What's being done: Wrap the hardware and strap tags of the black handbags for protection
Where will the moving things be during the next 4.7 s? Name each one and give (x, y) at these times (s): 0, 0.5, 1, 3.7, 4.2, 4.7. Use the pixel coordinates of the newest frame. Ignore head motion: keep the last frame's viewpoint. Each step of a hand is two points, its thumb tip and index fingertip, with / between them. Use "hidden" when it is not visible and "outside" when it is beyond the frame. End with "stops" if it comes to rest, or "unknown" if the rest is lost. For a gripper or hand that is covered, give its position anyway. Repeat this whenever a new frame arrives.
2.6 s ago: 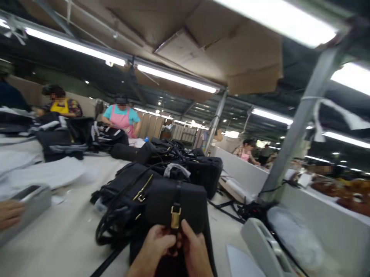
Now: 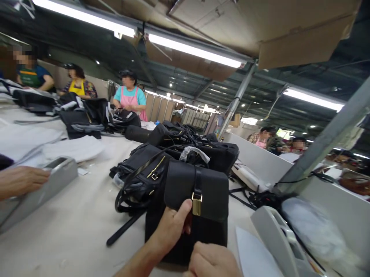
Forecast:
black flap handbag with gold buckle: (192, 213) (191, 212) (194, 208) (207, 241) (194, 223) (186, 213)
left hand: (191, 199)/(190, 224) (188, 195)/(188, 220) (198, 217)/(198, 223) (284, 193)/(287, 208) unknown
right hand: (191, 255)/outside (197, 252)/(205, 264) (219, 193)/(208, 193) unknown

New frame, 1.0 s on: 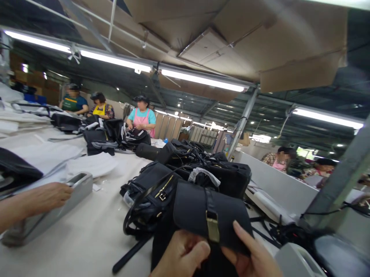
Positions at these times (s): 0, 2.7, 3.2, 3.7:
black flap handbag with gold buckle: (203, 235) (217, 271) (204, 252) (196, 241)
left hand: (208, 245)/(209, 254) (294, 223)/(300, 241) unknown

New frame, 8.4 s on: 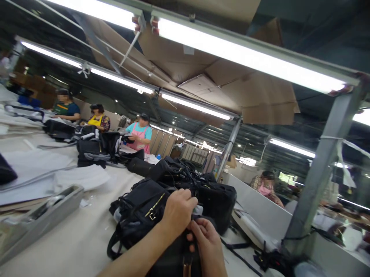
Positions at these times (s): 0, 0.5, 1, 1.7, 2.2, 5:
black flap handbag with gold buckle: (180, 250) (188, 259) (186, 269) (185, 270) (186, 267) (185, 276)
left hand: (195, 205)/(196, 210) (192, 241)/(199, 243) (191, 248)/(191, 246) (192, 245)/(191, 245) (197, 239)/(194, 245) (191, 239)/(185, 234)
right hand: (191, 221)/(194, 221) (192, 249)/(188, 247) (190, 241)/(191, 233) (194, 249)/(199, 244) (194, 245)/(195, 248) (188, 263)/(190, 263)

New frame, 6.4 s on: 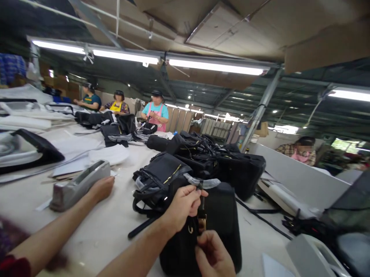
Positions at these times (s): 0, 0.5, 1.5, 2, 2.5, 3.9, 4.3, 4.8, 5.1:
black flap handbag with gold buckle: (203, 227) (200, 223) hidden hidden hidden (195, 222) (193, 218) (192, 225) (191, 224)
white tissue paper sheet: (277, 268) (277, 268) (277, 268) (277, 268) (277, 268) (278, 270) (218, 238) (175, 245) (183, 237)
left hand: (207, 191)/(208, 196) (198, 203)/(200, 207) unknown

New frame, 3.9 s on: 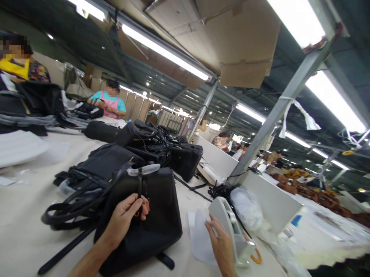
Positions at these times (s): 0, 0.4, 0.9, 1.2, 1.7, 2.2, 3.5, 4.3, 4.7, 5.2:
black flap handbag with gold buckle: (143, 219) (141, 215) (138, 224) (137, 224) (143, 225) (140, 226) (143, 227) stops
white tissue paper sheet: (205, 235) (170, 235) (128, 267) (138, 248) (124, 254) (125, 250) (144, 231) (144, 235) (155, 233) (151, 225)
left hand: (144, 196)/(147, 203) (157, 213)/(152, 194) (146, 213)/(150, 197) (139, 204)/(142, 198) (141, 210)/(134, 207) (125, 196)/(127, 202) (155, 186)/(152, 189) (156, 205)/(151, 210) (160, 201)/(161, 205) (161, 195)/(160, 204)
right hand: (207, 223)/(204, 224) (182, 223)/(178, 219) (173, 205)/(166, 207) (160, 206)/(160, 207) (149, 194)/(144, 194) (145, 196)/(143, 189) (147, 211)/(151, 223) (155, 205)/(161, 206) (161, 205)/(167, 199) (165, 203)/(168, 202)

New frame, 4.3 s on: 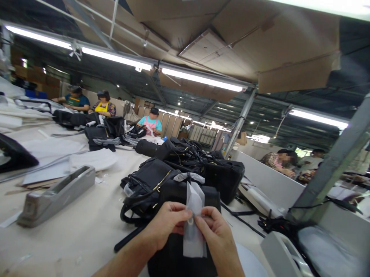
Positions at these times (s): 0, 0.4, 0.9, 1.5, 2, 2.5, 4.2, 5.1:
white tissue paper sheet: (195, 219) (200, 224) (197, 217) (198, 214) (196, 212) (198, 218) (187, 218) (181, 218)
left hand: (196, 213)/(192, 219) (199, 211)/(201, 217) (201, 205)/(199, 215) (203, 208)/(203, 221) (201, 206)/(202, 211) (202, 206)/(203, 211) (193, 212)/(192, 211) (186, 211)/(184, 215)
right hand: (195, 215)/(200, 218) (201, 216)/(205, 213) (204, 216)/(207, 216) (195, 218)/(196, 219) (199, 228)/(201, 217) (210, 228)/(212, 228) (205, 216)/(203, 205) (185, 185)/(189, 198)

